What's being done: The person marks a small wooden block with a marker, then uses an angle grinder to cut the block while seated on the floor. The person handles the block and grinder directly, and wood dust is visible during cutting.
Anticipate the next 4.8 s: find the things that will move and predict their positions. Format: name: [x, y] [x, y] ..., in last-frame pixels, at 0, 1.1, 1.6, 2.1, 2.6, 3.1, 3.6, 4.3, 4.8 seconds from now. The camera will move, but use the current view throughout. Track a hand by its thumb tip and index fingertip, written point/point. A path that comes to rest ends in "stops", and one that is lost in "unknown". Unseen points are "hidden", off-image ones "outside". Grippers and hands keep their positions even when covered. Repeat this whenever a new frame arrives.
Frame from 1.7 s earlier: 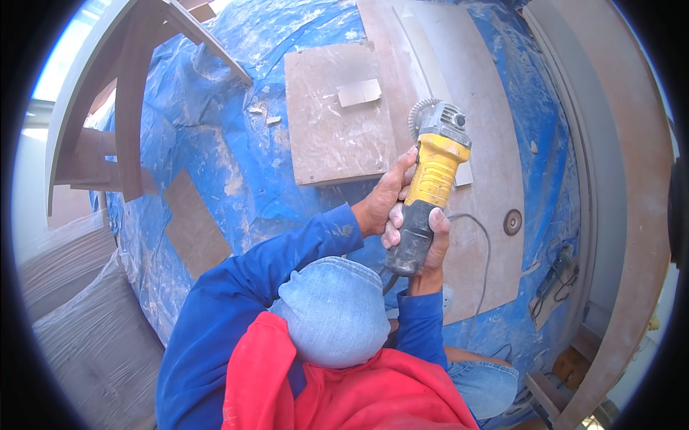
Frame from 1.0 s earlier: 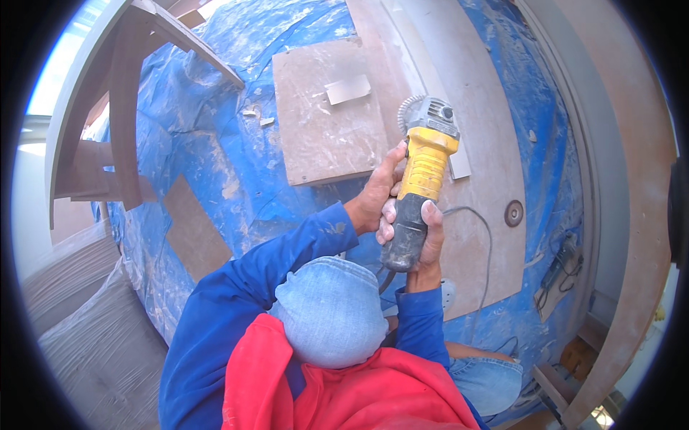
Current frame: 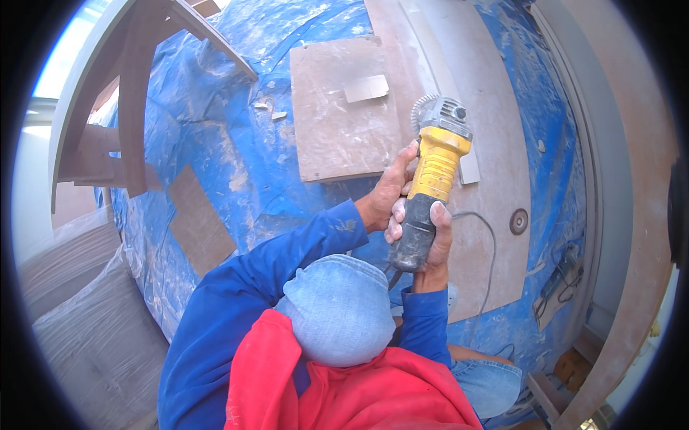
yellow angle grinder: [434, 175] [453, 187] [454, 186] [450, 184] [450, 183] [453, 183] [451, 187] [435, 191] [395, 131]
left hand: [409, 142]/[443, 174] [359, 113]/[355, 81] [353, 111]/[348, 79] [350, 110]/[347, 82] [341, 103]/[346, 78] [386, 100]/[357, 63] [429, 168]/[450, 199] [412, 150]/[449, 177] [362, 106]/[348, 67]
right hand: [440, 204]/[407, 190] [442, 205]/[435, 204] [444, 204]/[436, 203] [440, 203]/[435, 200] [440, 203]/[432, 199] [440, 205]/[435, 203] [463, 218]/[422, 202] [434, 229]/[404, 210] [372, 169]/[398, 144]

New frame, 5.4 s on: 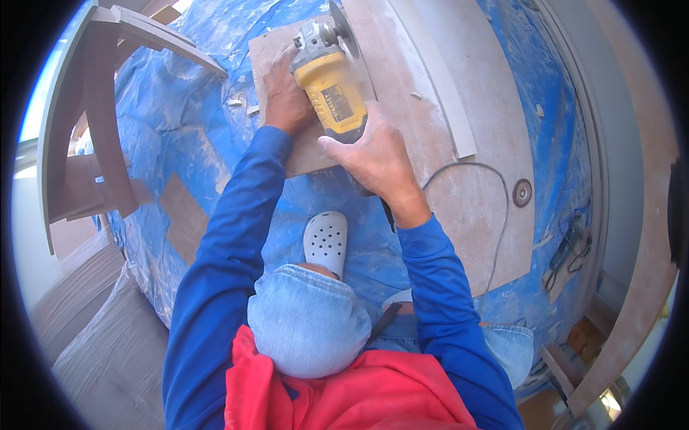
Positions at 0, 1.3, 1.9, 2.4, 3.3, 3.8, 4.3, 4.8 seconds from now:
left hand: [328, 88]/[320, 55] [348, 94]/[331, 70] [336, 93]/[331, 59] [330, 86]/[321, 53] [320, 82]/[317, 55] [318, 76]/[314, 45] [318, 50]/[318, 45] [329, 90]/[324, 70]
right hand: [326, 140]/[352, 114] [319, 141]/[353, 119] [314, 139]/[353, 122] [320, 135]/[357, 119] [318, 134]/[359, 118] [318, 139]/[357, 123] [315, 141]/[357, 126] [312, 145]/[352, 125]

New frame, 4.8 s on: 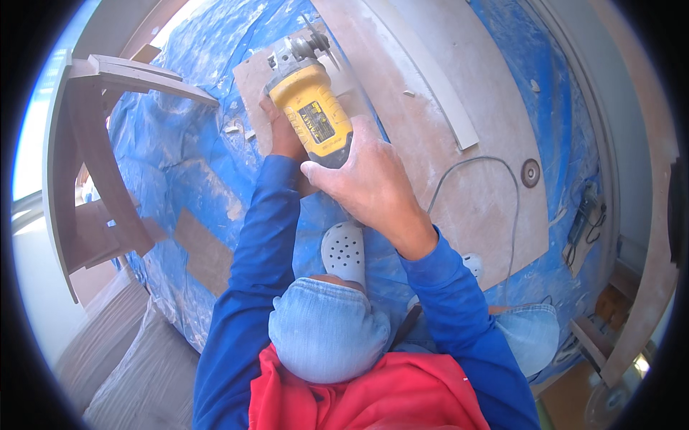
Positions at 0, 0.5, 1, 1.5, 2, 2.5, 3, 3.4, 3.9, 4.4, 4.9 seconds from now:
small pale wooden block: [339, 83] [346, 79] [348, 83] [349, 85] stops
left hand: [321, 105]/[312, 85] [319, 100]/[309, 78] [319, 99]/[308, 76] [320, 100]/[307, 72] [322, 101]/[311, 73] [315, 99]/[306, 71] stops
right hand: [312, 168]/[349, 139] [311, 154]/[349, 127] [313, 157]/[353, 132] [307, 152]/[349, 131] [311, 156]/[352, 133] stops

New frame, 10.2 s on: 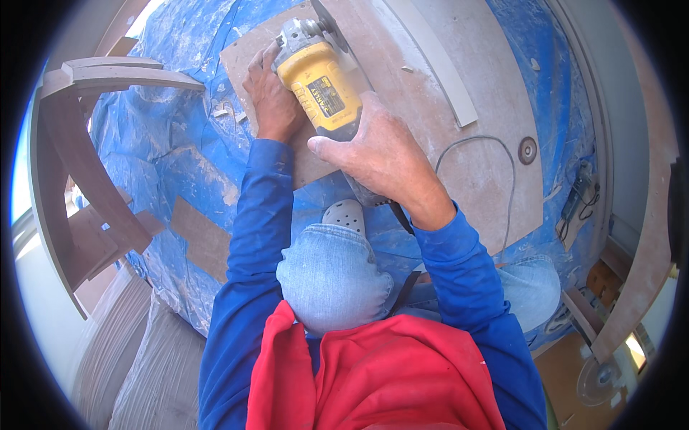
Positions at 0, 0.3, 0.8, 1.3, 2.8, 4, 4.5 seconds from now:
right hand: [317, 144]/[354, 124] [316, 144]/[353, 123] [319, 145]/[355, 127] [323, 145]/[354, 118] [319, 148]/[355, 124] [323, 151]/[357, 128] [326, 155]/[359, 121]

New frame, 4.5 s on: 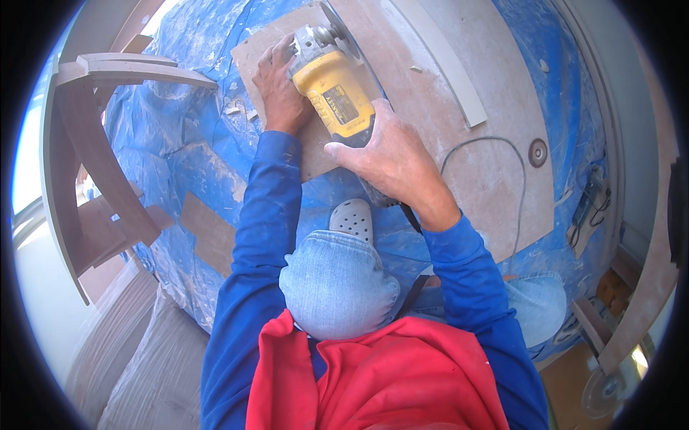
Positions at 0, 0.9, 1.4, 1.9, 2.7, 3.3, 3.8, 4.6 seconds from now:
yellow angle grinder: [340, 106] [349, 116] [352, 120] [339, 101] [331, 91] [327, 82] stops
left hand: [323, 71]/[312, 46] [318, 69]/[311, 46] [317, 69]/[311, 42] [319, 73]/[307, 47] [314, 80]/[303, 45] [315, 72]/[296, 40] stops
right hand: [331, 150]/[366, 118] [340, 159]/[373, 131] [343, 164]/[374, 135] [332, 140]/[366, 119] [326, 134]/[359, 117] [322, 121]/[346, 102] [320, 123]/[349, 98] [318, 123]/[352, 100]

